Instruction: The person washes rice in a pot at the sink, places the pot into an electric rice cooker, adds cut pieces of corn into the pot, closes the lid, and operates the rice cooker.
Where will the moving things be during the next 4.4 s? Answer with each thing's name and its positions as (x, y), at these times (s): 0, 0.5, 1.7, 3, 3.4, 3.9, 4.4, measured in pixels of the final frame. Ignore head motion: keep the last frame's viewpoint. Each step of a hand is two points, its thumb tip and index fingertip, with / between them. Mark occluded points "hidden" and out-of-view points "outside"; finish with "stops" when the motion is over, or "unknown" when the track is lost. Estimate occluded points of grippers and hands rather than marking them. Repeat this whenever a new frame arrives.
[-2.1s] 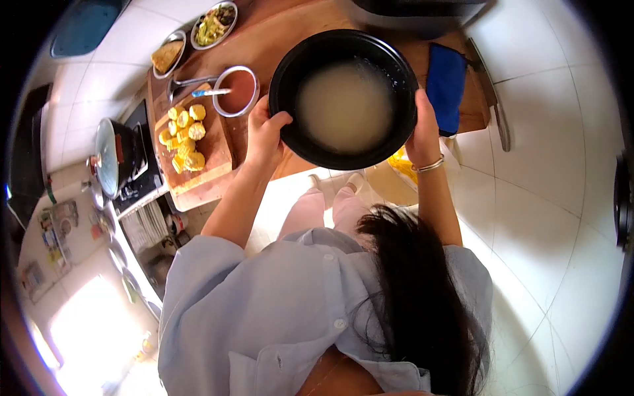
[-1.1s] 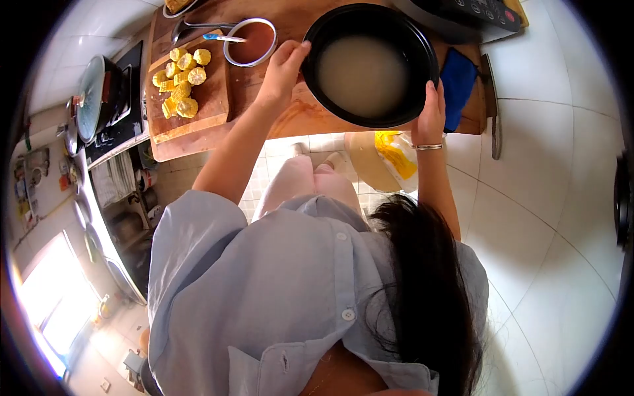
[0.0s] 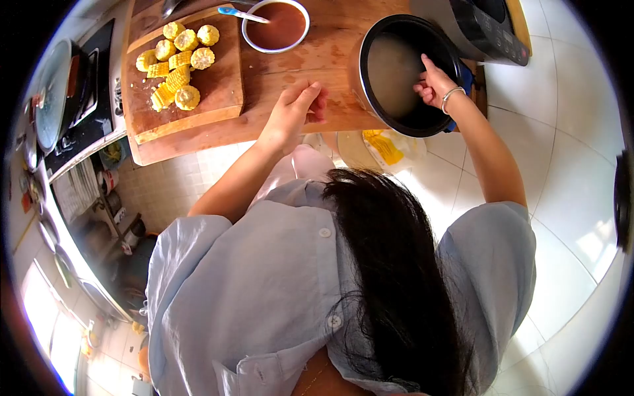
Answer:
left hand: (316, 85)/(325, 92) (322, 87)/(333, 96) (329, 92)/(339, 97) (329, 102)/(335, 107) (341, 105)/(344, 107) (368, 113)/(367, 109) (395, 153)/(394, 140)
right hand: (421, 55)/(416, 77) (402, 61)/(390, 75) (426, 97)/(407, 85) (395, 64)/(387, 61) (405, 80)/(395, 72) (411, 95)/(413, 93) (423, 102)/(425, 102)

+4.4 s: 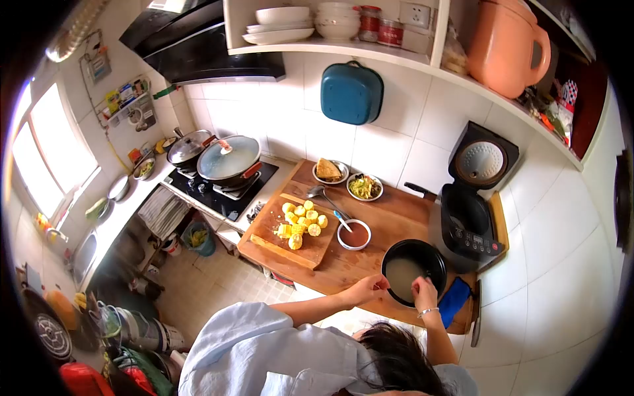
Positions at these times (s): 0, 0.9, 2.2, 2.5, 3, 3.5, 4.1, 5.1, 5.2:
white ceramic bowl: (338, 10) (338, 10) (347, 7) outside outside (139, 111) (88, 235) (86, 251) (86, 252)
left hand: (386, 293)/(388, 288) (229, 80)/(242, 80) (339, 5)/(333, 3) outside outside (119, 129)/(121, 121) (89, 243)/(86, 245) (86, 259)/(87, 258) (88, 260)/(89, 260)
right hand: (415, 288)/(416, 287) (220, 109)/(222, 94) (343, 4)/(348, 0) outside outside (142, 102)/(151, 88) (96, 225)/(96, 223) (91, 243)/(92, 248) (90, 243)/(92, 248)

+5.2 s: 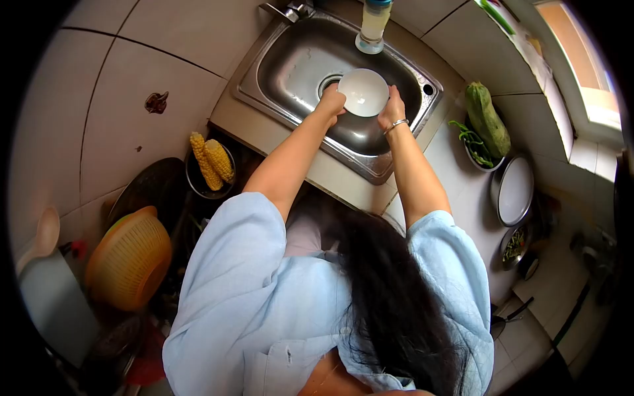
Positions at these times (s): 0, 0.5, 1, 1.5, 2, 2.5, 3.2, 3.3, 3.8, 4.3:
left hand: (342, 98)/(345, 86) (327, 73)/(318, 67) (273, 3)/(276, 10) (275, 13)/(279, 18) unknown
right hand: (394, 86)/(382, 84) (363, 89)/(362, 79) (270, 5)/(266, 7) (276, 9)/(271, 9) (276, 12)/(276, 11) (275, 13)/(274, 13) (274, 13)/(276, 10) (270, 14)/(273, 9) (261, 17)/(270, 14) (257, 15)/(265, 12)

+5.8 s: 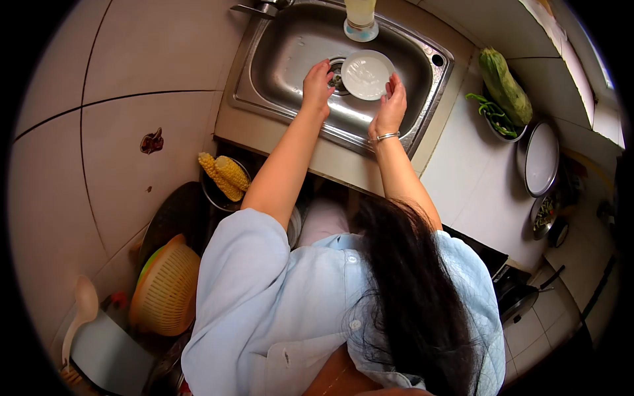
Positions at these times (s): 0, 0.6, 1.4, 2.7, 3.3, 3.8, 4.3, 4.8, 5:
white ceramic bowl: (368, 75) (370, 75) (475, 150) outside outside outside stops
left hand: (325, 64)/(328, 61) (344, 67)/(345, 60) (445, 134)/(445, 109) outside outside stops
right hand: (401, 83)/(393, 74) (400, 72)/(393, 69) (497, 167)/(494, 142) outside outside outside stops

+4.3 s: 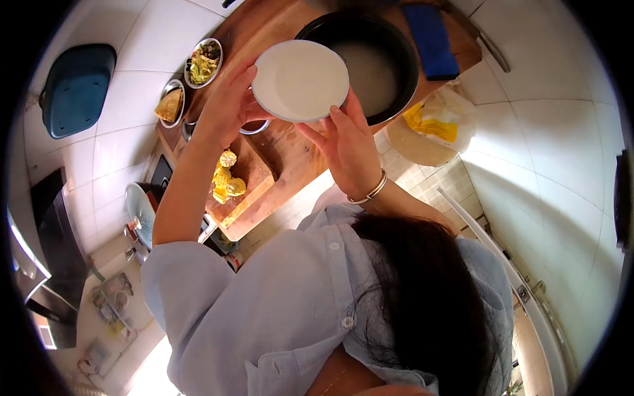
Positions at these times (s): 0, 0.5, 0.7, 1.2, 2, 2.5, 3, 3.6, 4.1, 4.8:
white ceramic bowl: (300, 81) (299, 77) (300, 75) (305, 69) (159, 166) (165, 158) (167, 156) stops
left hand: (253, 66)/(268, 57) (258, 56)/(265, 50) (257, 53)/(267, 48) (256, 72)/(267, 55) (150, 184)/(152, 173) (154, 171)/(157, 165) (160, 166)/(162, 165) (156, 192)/(154, 184) (213, 160)/(207, 137) (290, 77)/(293, 74)
right hand: (335, 106)/(337, 79) (331, 101)/(325, 80) (332, 102)/(326, 80) (343, 84)/(343, 57) (159, 149)/(158, 149) (161, 141)/(165, 143) (166, 138)/(167, 141) (168, 159)/(172, 155) (321, 114)/(304, 96) (412, 43)/(398, 37)

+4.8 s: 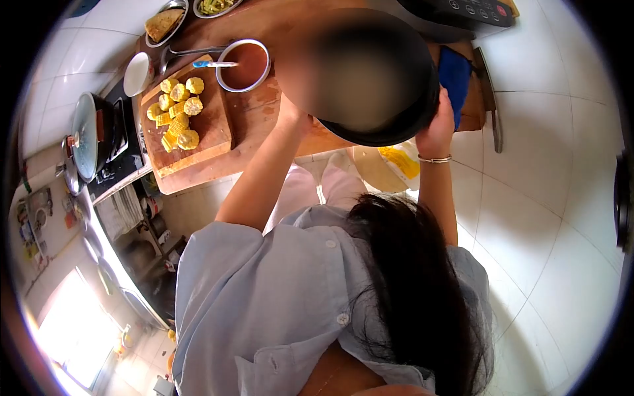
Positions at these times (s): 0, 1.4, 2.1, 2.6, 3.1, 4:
black rice cooker inner pot: (369, 79) (356, 80) (356, 80) (346, 80) (338, 95) (324, 115)
blue cloth: (456, 81) (456, 81) (456, 81) (456, 83) (441, 109) (414, 115)
left hand: (311, 57)/(311, 53) (296, 58)/(299, 56) (297, 61)/(297, 56) (304, 95)/(302, 69) (300, 135)/(297, 100) (269, 184)/(271, 140)
right hand: (441, 90)/(429, 76) (430, 80)/(411, 68) (429, 82)/(413, 71) (443, 86)/(447, 73) (442, 116)/(439, 92) (409, 56)/(386, 40)

